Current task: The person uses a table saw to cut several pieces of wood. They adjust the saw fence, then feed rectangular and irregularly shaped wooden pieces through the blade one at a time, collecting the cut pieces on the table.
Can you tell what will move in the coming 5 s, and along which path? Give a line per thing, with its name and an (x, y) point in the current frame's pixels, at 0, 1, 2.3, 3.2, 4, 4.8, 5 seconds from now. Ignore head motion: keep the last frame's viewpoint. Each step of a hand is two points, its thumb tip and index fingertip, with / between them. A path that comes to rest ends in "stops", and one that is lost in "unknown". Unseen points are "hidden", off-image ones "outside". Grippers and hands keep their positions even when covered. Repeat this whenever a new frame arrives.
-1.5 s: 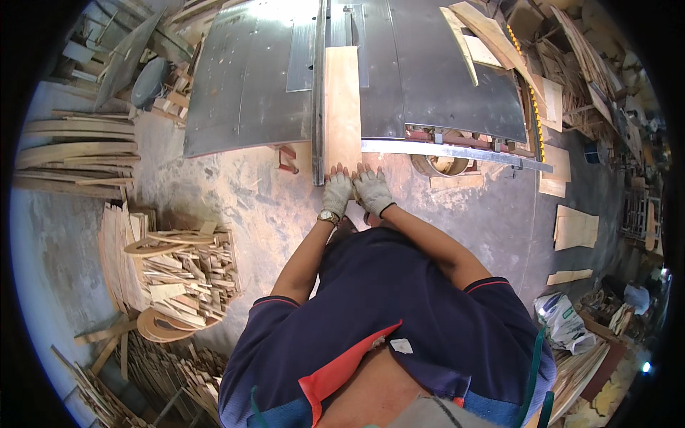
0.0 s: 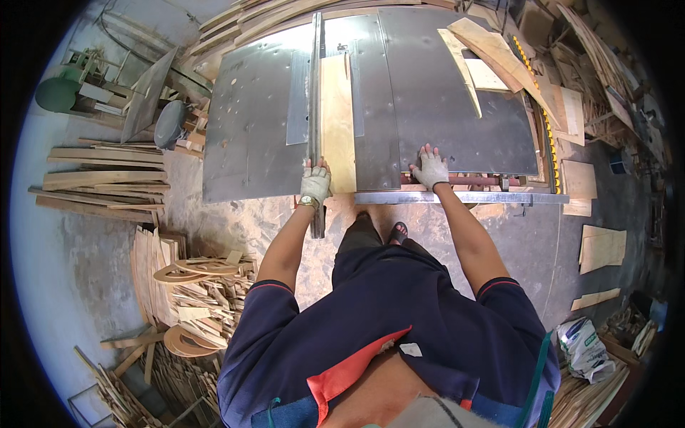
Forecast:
pale rectangular plywood plank: (337, 122) (337, 94) (336, 74) (334, 61) (334, 47) (334, 22) (333, 22)
left hand: (327, 191)/(325, 169) (325, 163)/(324, 143) (325, 134)/(324, 113) (326, 113)/(325, 92) (326, 93)/(325, 77) (331, 52)/(330, 39) (331, 52)/(330, 38)
right hand: (412, 167)/(424, 147) (415, 173)/(425, 155) (418, 179)/(427, 160) (419, 184)/(428, 165) (422, 192)/(429, 178) (361, 39)/(370, 41) (356, 40)/(366, 40)

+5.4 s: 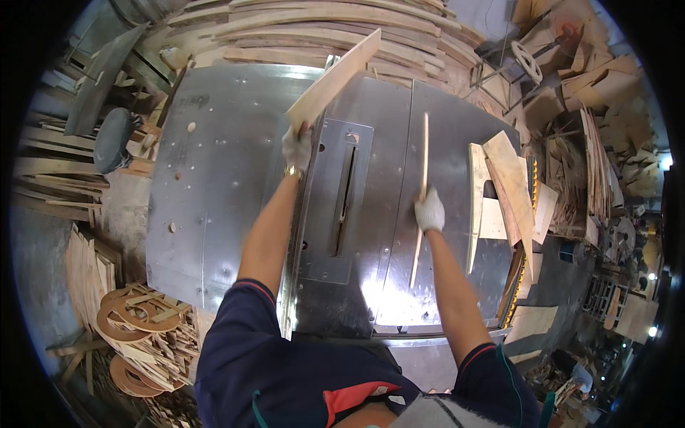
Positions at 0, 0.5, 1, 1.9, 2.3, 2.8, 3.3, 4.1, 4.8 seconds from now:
pale rectangular plywood plank: (334, 81) (267, 211) (249, 230) stops
thin wood strip: (422, 195) (426, 256) (392, 298) (231, 379) hidden hidden hidden hidden hidden
long pointed pale plywood board: (512, 190) (512, 190) (512, 190) (512, 190) (512, 190) (512, 190) (514, 191) (482, 239) (388, 289)
left hand: (305, 123)/(304, 120) (244, 274)/(252, 264) (317, 340)/(314, 329) (263, 382)/(265, 377) (181, 383)/(181, 378) (283, 357)/(275, 351) (299, 364)/(292, 365) (404, 331)/(419, 319) (344, 352)/(337, 346)
right hand: (420, 197)/(428, 194) (424, 257)/(427, 255) (394, 294)/(383, 285) (316, 354)/(316, 346) (326, 351)/(324, 343) (379, 342)/(380, 332) (507, 257)/(516, 256) (484, 313)/(482, 311) (423, 361)/(436, 352)

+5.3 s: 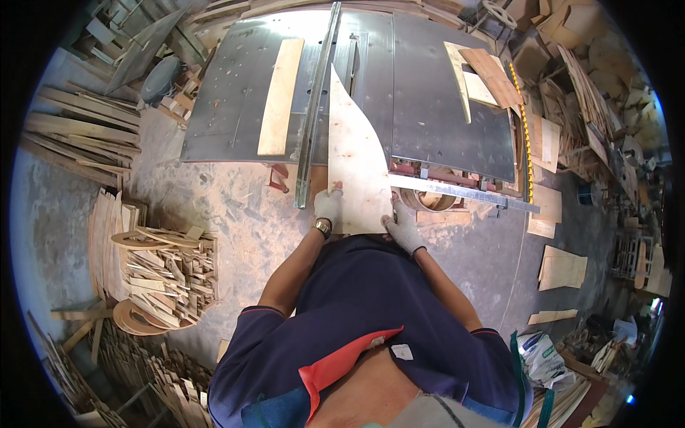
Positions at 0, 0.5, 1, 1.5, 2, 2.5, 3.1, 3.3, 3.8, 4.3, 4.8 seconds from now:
long pointed pale plywood board: (356, 160) (340, 141) (342, 126) (340, 124) (343, 108) (345, 97) (346, 83) (347, 81) (346, 72) (348, 61) (344, 51)
left hand: (341, 183)/(339, 196) (336, 201)/(325, 179) (321, 190)/(317, 166) (328, 201)/(325, 174) (317, 162)/(315, 147) (306, 134)/(313, 125) (318, 124)/(317, 116) (318, 120)/(317, 112) (320, 105)/(315, 96) (306, 72)/(323, 70) (315, 62)/(327, 66)
right hand: (384, 219)/(393, 197) (357, 205)/(369, 184) (358, 198)/(370, 166) (361, 193)/(371, 162) (362, 168)/(372, 141) (391, 146)/(409, 128) (399, 152)/(413, 136) stops

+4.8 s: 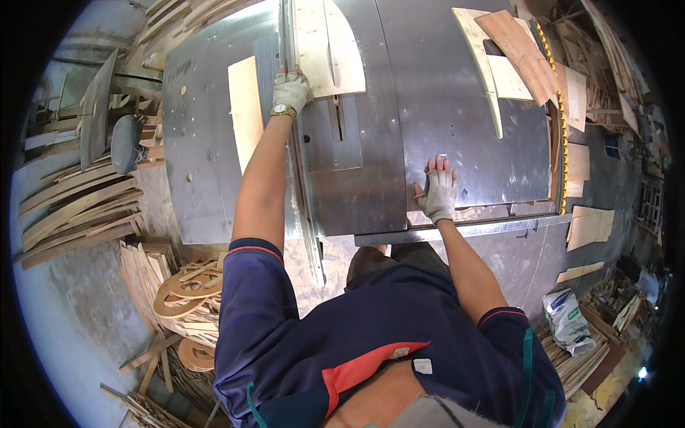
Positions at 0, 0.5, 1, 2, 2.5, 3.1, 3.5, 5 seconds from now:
long pointed pale plywood board: (316, 46) (308, 12) outside (251, 127) stops
small curved pale plywood offcut: (346, 48) (346, 48) (338, 56) (382, 151) (307, 310) (219, 345) (205, 331) (205, 331)
reddish-brown plywood board: (519, 56) (519, 56) (519, 56) (519, 56) (519, 56) (519, 56) (519, 56) (447, 157)
left hand: (283, 72)/(301, 71) (302, 55)/(296, 46) (293, 23)/(291, 8) (348, 246)/(330, 227) (335, 318)/(334, 312) (232, 343)/(234, 339) (320, 277)/(318, 274) (353, 250)/(347, 258)
right hand: (417, 186)/(432, 161) (434, 141)/(447, 123) (334, 11)/(346, 4) (408, 79)/(420, 58) (284, 291)/(281, 276) (340, 243)/(336, 231) (385, 238)/(389, 224) (461, 190)/(457, 191)

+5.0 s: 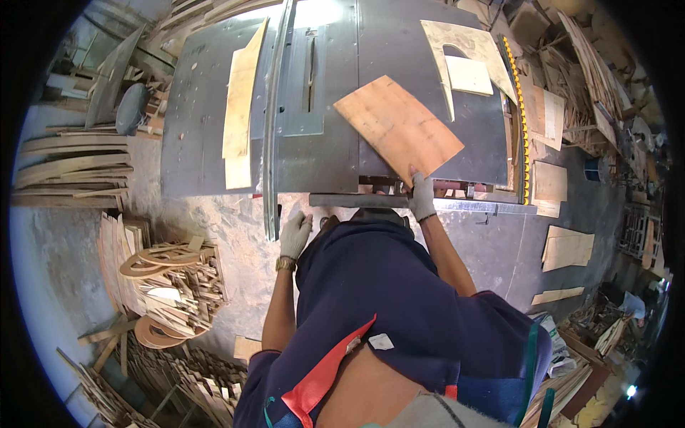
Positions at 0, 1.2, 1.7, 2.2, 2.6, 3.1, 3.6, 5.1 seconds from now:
reddish-brown plywood board: (398, 129) (321, 173) (315, 170) (306, 164) (320, 191) (330, 197) (312, 170) (316, 105)
left hand: (309, 216)/(304, 226) (273, 175)/(291, 177) (294, 217)/(299, 219) (271, 218)/(265, 209) (296, 194)/(292, 182) (309, 200)/(311, 209) (296, 222)/(279, 206) (287, 152)/(286, 136)
right hand: (413, 163)/(410, 166) (394, 185)/(381, 180) (347, 222)/(357, 197) (342, 211)/(337, 190) (359, 144)/(368, 163) (364, 239)/(373, 215) (344, 221)/(353, 186) (345, 155)/(346, 128)

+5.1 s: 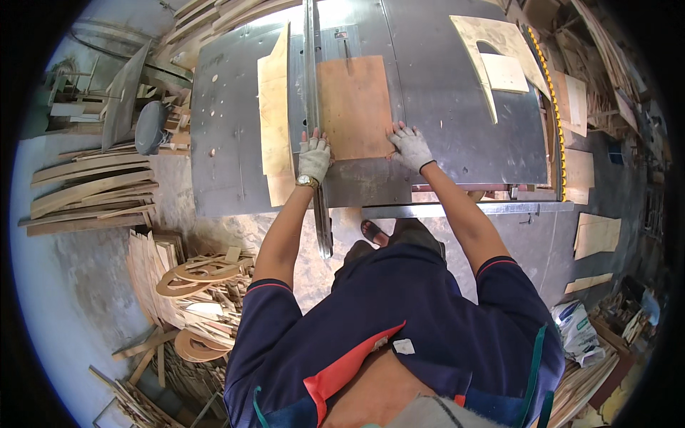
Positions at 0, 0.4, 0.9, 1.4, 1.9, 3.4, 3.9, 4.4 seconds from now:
reddish-brown plywood board: (355, 108) (354, 93) (351, 82) (349, 66) (349, 57) (367, 26) (385, 35) (408, 114)
narrow reddish-brown plywood piece: hidden hidden hidden hidden hidden (321, 8) outside (261, 96)
left hand: (329, 157)/(325, 141) (326, 143)/(323, 129) (324, 131)/(322, 119) (323, 114)/(320, 100) (324, 100)/(320, 85) (311, 38)/(310, 28) (300, 13)/(295, 8) (254, 142)/(261, 141)
right hand: (390, 157)/(389, 130) (388, 142)/(386, 114) (389, 129)/(385, 102) (386, 110)/(382, 86) (385, 95)/(380, 73) (388, 56)/(402, 52) (406, 70)/(417, 65) (424, 157)/(424, 143)

